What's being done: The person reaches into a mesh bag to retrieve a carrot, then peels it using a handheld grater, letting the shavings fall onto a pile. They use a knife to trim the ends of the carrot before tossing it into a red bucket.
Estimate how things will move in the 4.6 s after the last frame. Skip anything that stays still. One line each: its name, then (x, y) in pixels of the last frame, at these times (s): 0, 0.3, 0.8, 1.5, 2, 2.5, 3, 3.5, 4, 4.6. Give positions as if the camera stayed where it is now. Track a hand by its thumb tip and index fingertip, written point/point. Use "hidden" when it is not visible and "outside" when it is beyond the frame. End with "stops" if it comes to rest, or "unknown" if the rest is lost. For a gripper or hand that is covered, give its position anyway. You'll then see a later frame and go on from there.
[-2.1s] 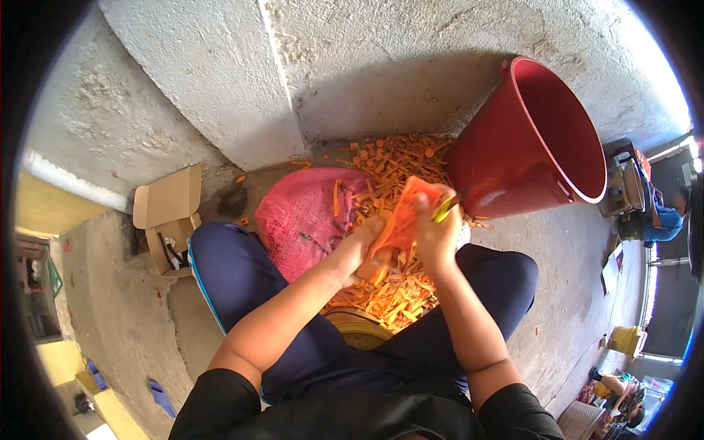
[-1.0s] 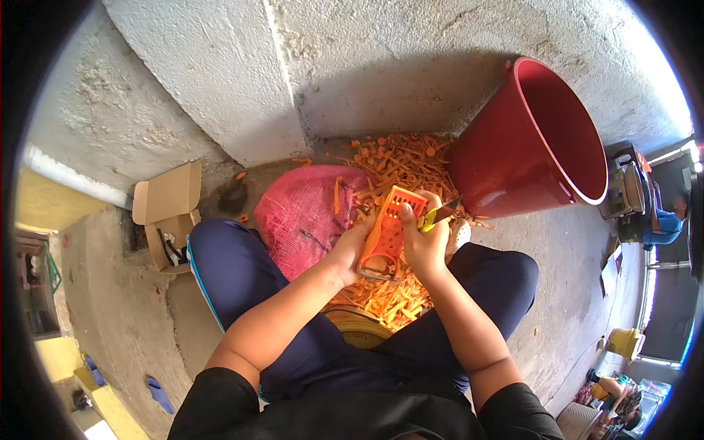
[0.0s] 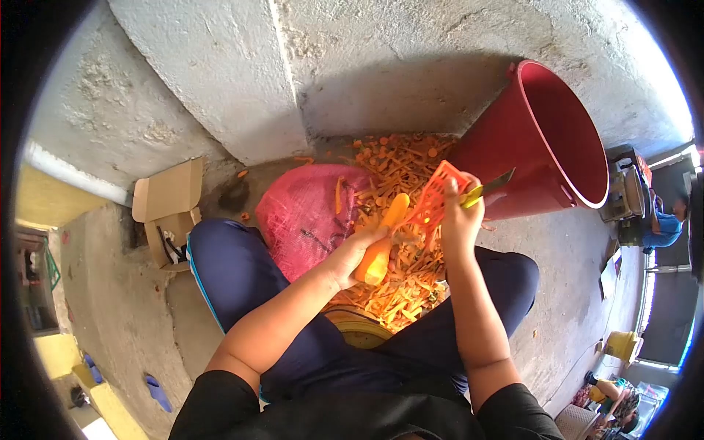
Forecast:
orange handheld grater-peeler: (432, 202) (404, 219) (458, 192) (411, 223) (397, 229) (394, 230) (392, 230) (411, 206) (527, 200) (516, 311)
yellow-handled knife: (481, 191) (450, 206) (501, 191) (460, 209) (445, 206) (443, 211) (430, 211) (448, 193) (568, 210) (535, 305)
thick tapered carrot: (382, 241) (379, 251) (386, 246) (376, 234) (373, 230) (376, 231) (377, 235) (401, 236) hidden hidden
left hand: (379, 221)/(397, 231) (377, 215)/(400, 229) (389, 238)/(399, 237) (382, 219)/(397, 221) (374, 211)/(395, 217) (372, 215)/(394, 221) (375, 215)/(398, 223) (372, 217)/(386, 229) (359, 236)/(349, 214) (377, 266)/(373, 259)
right hand: (450, 179)/(454, 176) (419, 194)/(430, 189) (476, 174)/(481, 172) (427, 198)/(432, 193) (411, 200)/(415, 194) (405, 202)/(411, 197) (407, 202)/(418, 194) (427, 181)/(433, 179) (553, 186)/(549, 184) (531, 296)/(524, 296)

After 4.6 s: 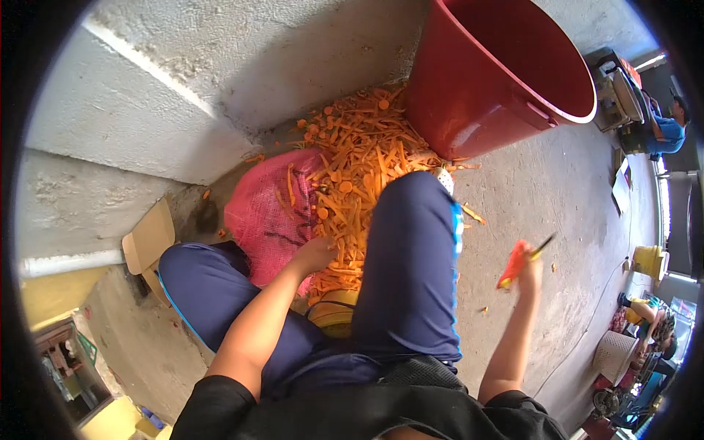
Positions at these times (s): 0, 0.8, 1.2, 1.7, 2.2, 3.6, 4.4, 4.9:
orange handheld grater-peeler: (514, 264) (430, 292) (437, 292) (502, 314) (321, 195) (287, 153) (352, 104) (325, 193)
yellow-handled knife: (535, 253) (437, 277) (443, 271) (520, 267) (361, 133) (328, 110) (390, 66) (325, 164)
thick tapered carrot: hidden (425, 267) (441, 266) (489, 259) (247, 221) (257, 179) (292, 202) (263, 188)
left hand: (337, 252)/(334, 244) (290, 297)/(289, 295) (296, 287)/(295, 284) (429, 293)/(433, 248) (227, 210)/(261, 208) (268, 220)/(290, 184) (285, 215)/(301, 212) (268, 207)/(257, 191)
right hand: (527, 244)/(520, 244) (432, 282)/(438, 267) (441, 280)/(444, 270) (500, 268)/(486, 271) (316, 143)/(316, 145) (288, 116)/(302, 106) (352, 66)/(368, 63) (314, 175)/(319, 159)

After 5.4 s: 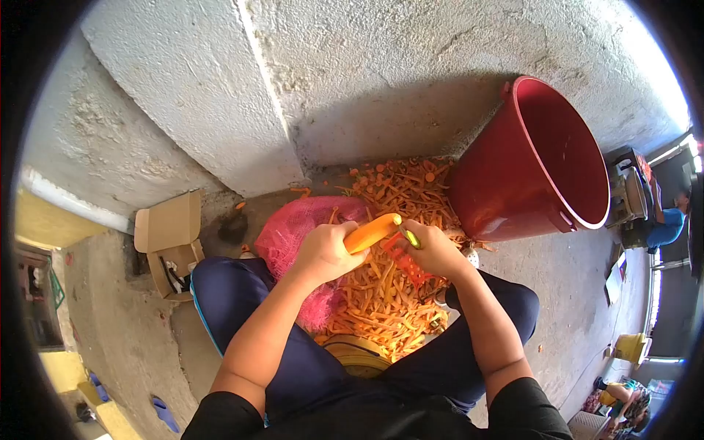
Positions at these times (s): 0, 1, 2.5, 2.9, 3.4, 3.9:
orange handheld grater-peeler: (405, 258) (396, 284) (393, 275) stops
yellow-handled knife: (410, 236) (393, 221) (388, 241) stops
thick tapered carrot: (365, 235) (369, 256) (361, 226) (362, 225) (363, 225) (368, 228)
left hand: (366, 250)/(358, 239) (383, 274)/(393, 240) (363, 242)/(360, 222) (364, 239)/(358, 223) (364, 238)/(357, 222) (365, 239)/(360, 227)
right hand: (402, 243)/(405, 233) (376, 248)/(365, 238) (390, 250)/(383, 231) (384, 246)/(383, 230) (388, 248)/(383, 230) (389, 248)/(390, 235)

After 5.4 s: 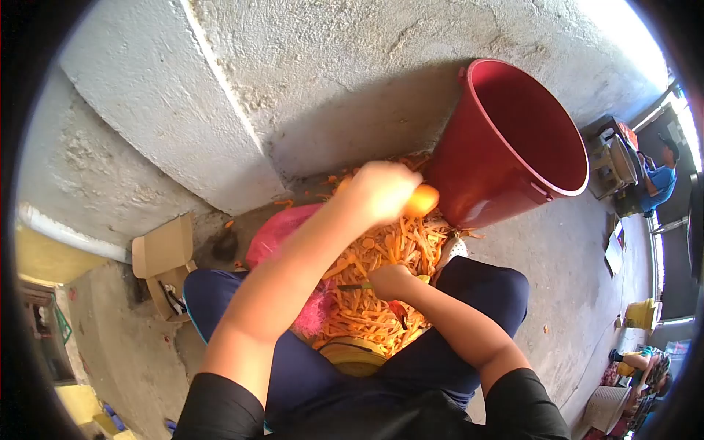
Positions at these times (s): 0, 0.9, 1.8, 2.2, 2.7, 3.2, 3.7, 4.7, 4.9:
orange handheld grater-peeler: (398, 310) (401, 254) (396, 232) (391, 228) (391, 228) (390, 223) (410, 224) (372, 227) (363, 227)
yellow-handled knife: (362, 286) (385, 224) (378, 212) (378, 212) (378, 210) (388, 200) (434, 197) (401, 206) (399, 205)
long carrot: hidden hidden hidden hidden hidden (277, 273) (340, 273) (345, 236) (350, 238)
left hand: (399, 209)/(405, 190) (266, 288)/(267, 290) (298, 257)/(302, 260) (291, 251)/(290, 252) (287, 269)/(285, 266) (274, 287)/(270, 268) (299, 273)/(320, 248) (341, 219)/(364, 222) (347, 224)/(367, 226)
right hand: (380, 291)/(380, 286) (390, 233)/(386, 224) (386, 216)/(380, 207) (384, 215)/(379, 207) (384, 214)/(378, 206) (390, 209)/(381, 196) (413, 205)/(407, 195) (373, 207)/(373, 205) (364, 211)/(366, 204)

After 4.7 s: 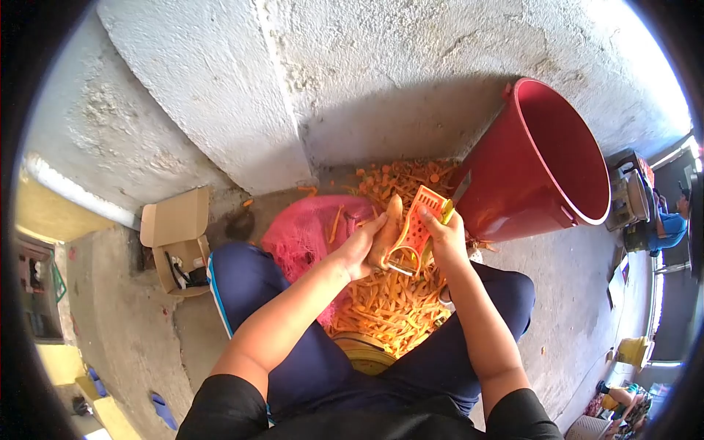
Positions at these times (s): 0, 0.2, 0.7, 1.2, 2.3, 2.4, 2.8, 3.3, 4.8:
orange handheld grater-peeler: (417, 227) (409, 226) (405, 229) (478, 191) (462, 190) (469, 191) (403, 233) (430, 217) (474, 191)
yellow-handled knife: (449, 210) (448, 209) (439, 217) (509, 192) (488, 191) (496, 190) (438, 223) (473, 209) (500, 195)
long carrot: (386, 232) (391, 235) (389, 251) (390, 251) (399, 255) (393, 253) (385, 259) (390, 249) (400, 266)
left hand: (385, 214)/(407, 221) (390, 220)/(409, 225) (386, 222)/(408, 229) (392, 244)/(405, 249) (391, 239)/(409, 254) (388, 237)/(405, 250) (381, 226)/(404, 237) (386, 230)/(404, 240) (392, 248)/(410, 265)
right hand: (422, 207)/(420, 204) (414, 210)/(414, 203) (408, 212)/(409, 204) (488, 176)/(488, 176) (468, 176)/(471, 177) (476, 175)/(475, 176) (407, 217)/(407, 214) (438, 201)/(438, 197) (481, 179)/(483, 177)

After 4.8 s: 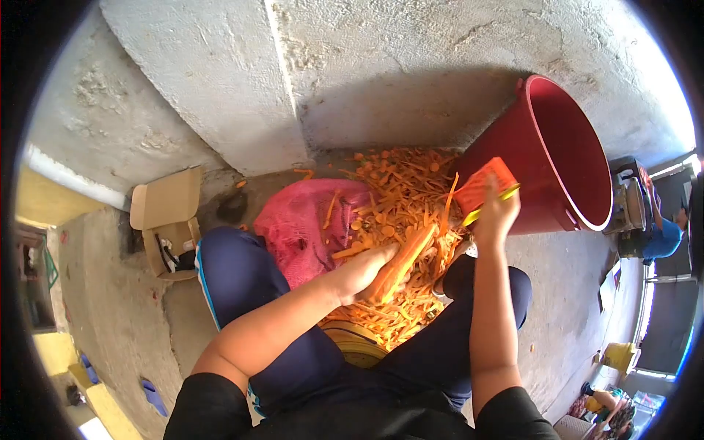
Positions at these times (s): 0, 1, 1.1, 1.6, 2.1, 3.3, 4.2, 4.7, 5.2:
orange handheld grater-peeler: (482, 187) (485, 188) (470, 193) (407, 233) (415, 232) (417, 227) (411, 235) (443, 205) (437, 238)
yellow-handled knife: (508, 194) (515, 192) (508, 196) (446, 221) (462, 220) (456, 219) (457, 220) (477, 204) (452, 222)
long carrot: (400, 262) (395, 258) (389, 254) (386, 269) (384, 261) (382, 269) (385, 246) (390, 260) (380, 243)
left hand: (394, 242)/(411, 261) (390, 240)/(406, 258) (387, 232)/(402, 247) (389, 228)/(408, 239) (392, 229)/(414, 243) (389, 235)/(408, 243) (385, 225)/(404, 233) (394, 233)/(411, 244) (392, 257)/(391, 228)
right hand: (491, 175)/(492, 173) (499, 173)/(498, 175) (481, 183)/(481, 184) (411, 214)/(416, 210) (423, 214)/(423, 208) (427, 206)/(431, 205) (418, 215)/(416, 209) (454, 191)/(457, 201) (429, 226)/(426, 215)

